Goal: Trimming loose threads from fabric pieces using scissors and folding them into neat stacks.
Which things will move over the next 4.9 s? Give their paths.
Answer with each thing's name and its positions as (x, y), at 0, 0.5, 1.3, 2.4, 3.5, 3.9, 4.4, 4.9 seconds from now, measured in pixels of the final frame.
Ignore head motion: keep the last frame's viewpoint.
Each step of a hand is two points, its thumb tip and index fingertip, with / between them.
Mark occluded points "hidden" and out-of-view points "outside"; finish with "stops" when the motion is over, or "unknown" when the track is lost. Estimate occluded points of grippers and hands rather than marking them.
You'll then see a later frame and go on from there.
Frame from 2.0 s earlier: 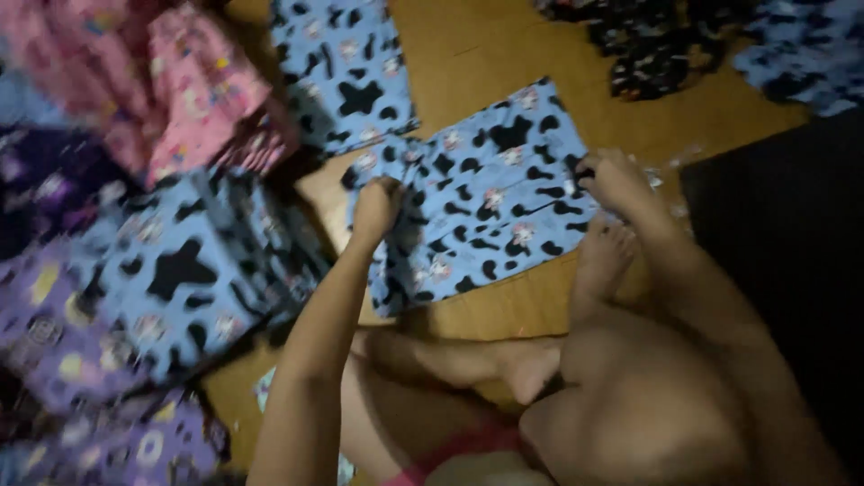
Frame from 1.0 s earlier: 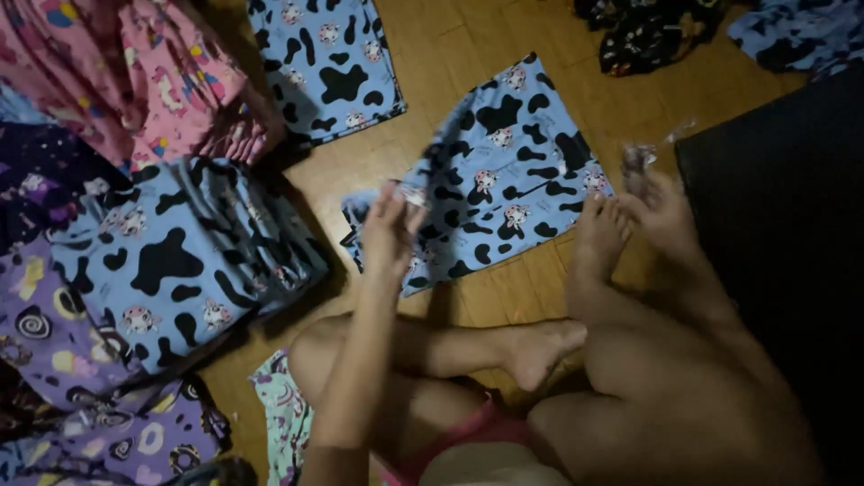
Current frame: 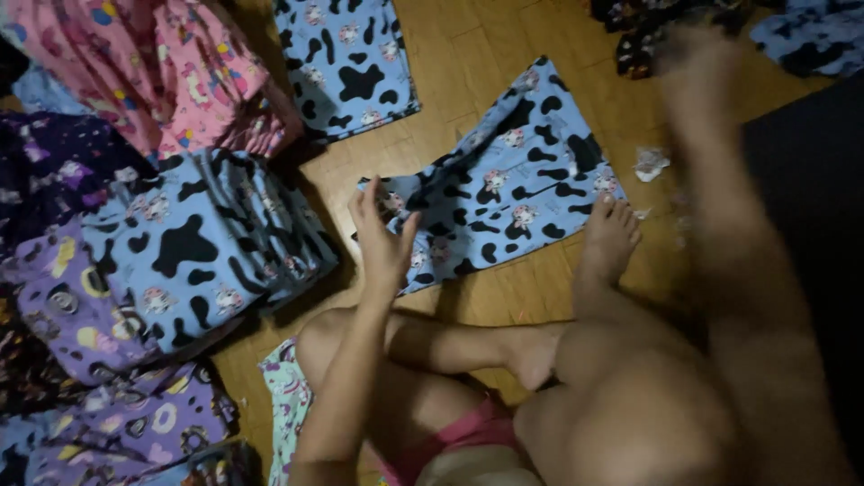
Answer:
blue cow-print shorts: (497, 189) (462, 199) (485, 213) (476, 203) (483, 194) (483, 192) (537, 172) (493, 183)
small dark thread snips: hidden hidden (605, 173) (561, 159) (586, 164) (634, 159) (661, 164) (649, 180)
left hand: (410, 214)/(375, 180) (341, 143)/(344, 130) (407, 280)/(404, 271) (362, 204)/(357, 213) (387, 231)/(381, 235) (412, 208)/(391, 182) (489, 203)/(473, 195) (474, 177)/(463, 163)
right hand: (664, 49)/(663, 23) (519, 95)/(522, 102) (603, 182)/(603, 174) (559, 163)/(568, 149) (577, 174)/(584, 164) (613, 171)/(620, 166) (638, 172)/(642, 170) (630, 186)/(636, 187)

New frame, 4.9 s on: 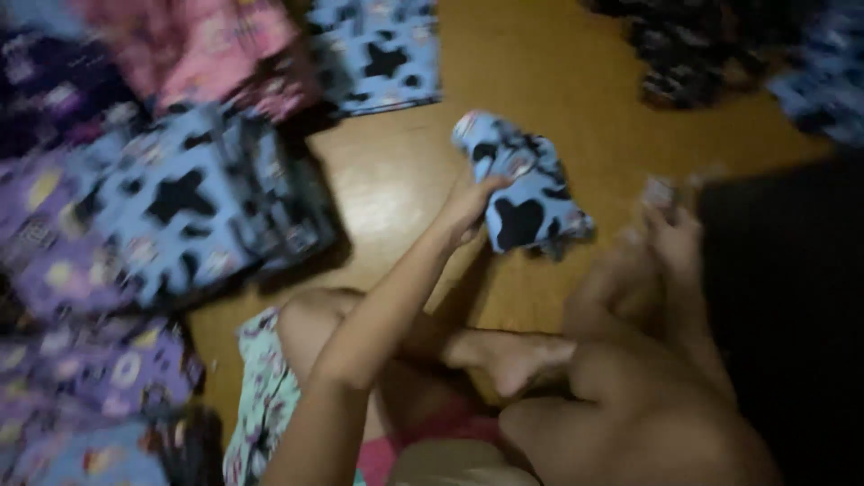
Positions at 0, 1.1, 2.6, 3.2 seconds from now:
blue cow-print shorts: (520, 186) (178, 189) stops
small dark thread snips: (668, 209) (586, 234) (565, 242) (567, 242)
left hand: (506, 177)/(494, 162) (233, 272)/(179, 264) (264, 256)/(268, 247) (270, 245)/(269, 246)
right hand: (648, 212)/(653, 214) (570, 233)/(576, 232) (564, 252)/(569, 244) (566, 252)/(571, 246)

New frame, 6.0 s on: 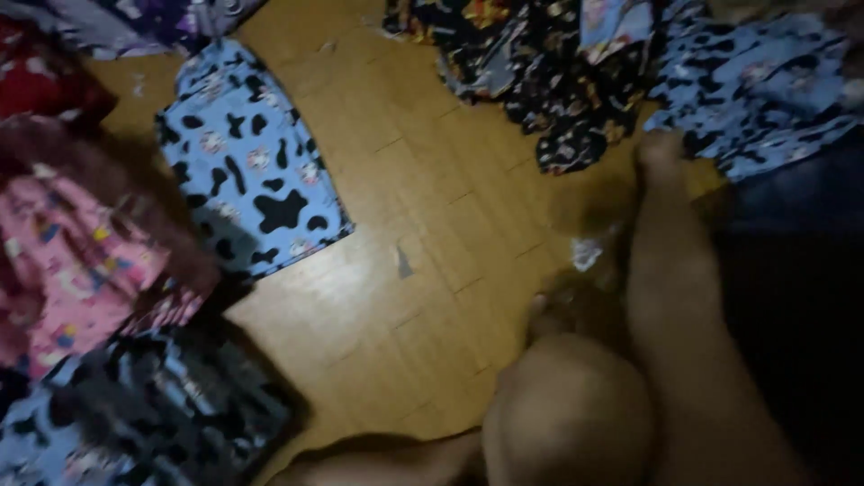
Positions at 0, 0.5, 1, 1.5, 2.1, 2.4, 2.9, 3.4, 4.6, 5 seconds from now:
blue cow-print shorts: (743, 92) (662, 118) (466, 183) (433, 268) (461, 286) (461, 290) (472, 312) (481, 321) outside outside
small dark thread snips: hidden hidden hidden (573, 233) (583, 281) (589, 316) (655, 275) (645, 280) outside outside

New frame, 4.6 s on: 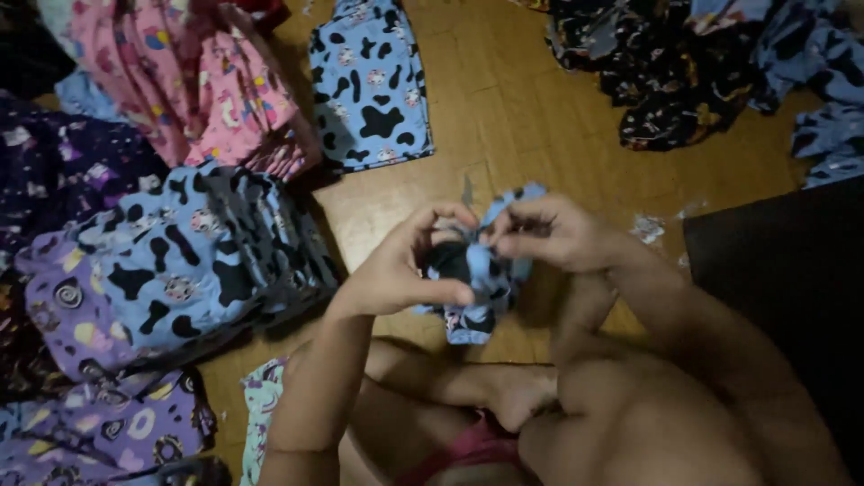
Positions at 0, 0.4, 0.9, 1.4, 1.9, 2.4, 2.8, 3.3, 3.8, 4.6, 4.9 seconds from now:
blue cow-print shorts: (475, 270) (478, 286) (489, 282) (453, 295) (471, 290) (446, 283) (441, 280) (444, 280) stops
small dark thread snips: (529, 227) (537, 246) (548, 215) (526, 236) (569, 231) (521, 224) (509, 264) (505, 266) (512, 264) (519, 254) (511, 260)
left hand: (470, 288)/(477, 223) (456, 296)/(456, 286) (463, 297)/(463, 299) (437, 282)/(449, 259) (439, 303)/(431, 298) (441, 276)/(431, 254) (469, 276)/(436, 258) (476, 281)/(440, 257) (480, 282)/(446, 257) (485, 278)/(441, 251) (482, 279)/(438, 250)
right hand: (500, 254)/(493, 238) (502, 272)/(503, 251) (514, 243)/(513, 242) (505, 253)/(506, 227) (527, 242)/(531, 256) (517, 234)/(501, 207) (485, 286)/(483, 250) (493, 283)/(489, 253) (496, 278)/(493, 254) (498, 271)/(498, 240) (496, 277)/(495, 251)

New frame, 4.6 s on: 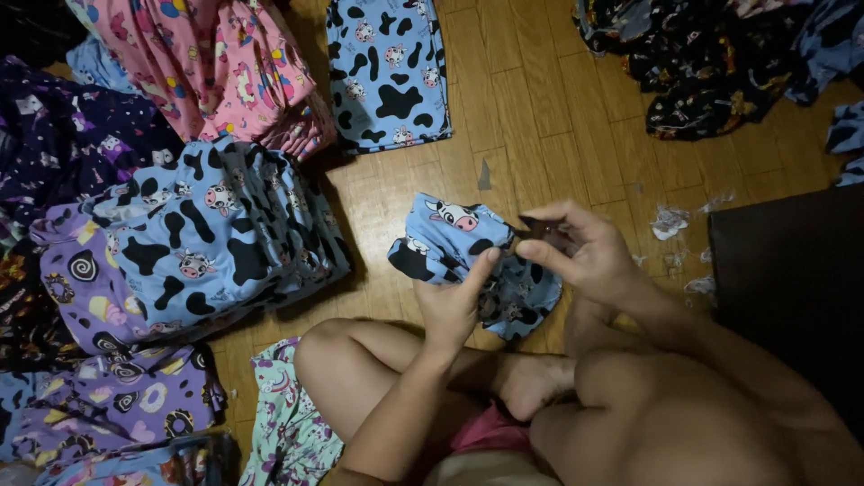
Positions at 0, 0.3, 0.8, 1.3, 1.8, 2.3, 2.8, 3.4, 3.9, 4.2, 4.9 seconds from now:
blue cow-print shorts: (473, 259) (467, 259) (468, 260) (473, 260) (487, 272) (481, 271) (488, 266) (465, 285) (473, 267) (449, 248) (441, 247)
small dark thread snips: (544, 235) (535, 241) (533, 244) (548, 235) (562, 216) (578, 194) (536, 217) (500, 237) (537, 229) (564, 222) (534, 218)
left hand: (506, 259)/(460, 230) (502, 260)/(457, 229) (494, 256)/(456, 228) (506, 255)/(485, 250) (339, 276)/(368, 276) (361, 229)/(445, 259) (458, 285)/(457, 262) (411, 265)/(467, 237) (472, 298)/(466, 266) (424, 249)/(422, 228) (475, 254)/(445, 230)
right hand: (520, 252)/(523, 220) (518, 259)/(518, 231) (519, 257)/(519, 228) (516, 248)/(520, 223) (564, 151)/(574, 123) (537, 232)/(533, 212) (529, 251)/(515, 227) (491, 252)/(483, 232) (510, 254)/(503, 248) (525, 232)/(528, 230) (506, 237)/(505, 207)

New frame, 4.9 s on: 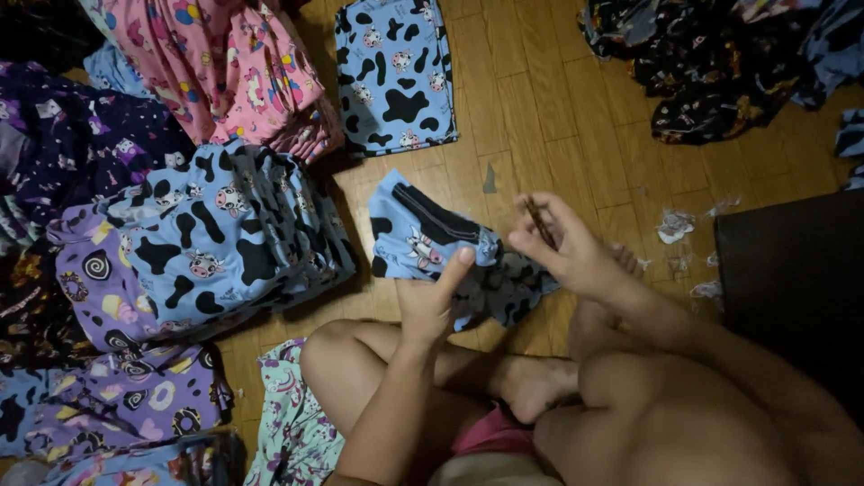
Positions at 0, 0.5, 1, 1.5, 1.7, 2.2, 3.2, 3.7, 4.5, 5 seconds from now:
blue cow-print shorts: (448, 251) (461, 251) (458, 251) (463, 251) (463, 252) (435, 217) (463, 229) (472, 223) (458, 181) (451, 206)
small dark thread snips: (540, 223) (535, 250) (537, 251) (539, 252) (538, 252) (561, 195) (603, 211) (639, 226) (556, 127) (504, 193)
left hand: (481, 258)/(452, 234) (489, 262)/(465, 230) (489, 263)/(468, 233) (497, 269)/(477, 240) (497, 269)/(476, 241) (414, 155)/(390, 141) (420, 273)/(417, 270) (472, 261)/(469, 256) (397, 235)/(393, 209) (461, 259)/(437, 219)
right hand: (512, 241)/(511, 212) (515, 267)/(513, 234) (516, 267)/(514, 241) (510, 273)/(512, 245) (517, 270)/(515, 247) (546, 217)/(558, 183) (590, 225)/(603, 209) (638, 238)/(647, 230) (531, 149)/(528, 127) (484, 233)/(472, 202)

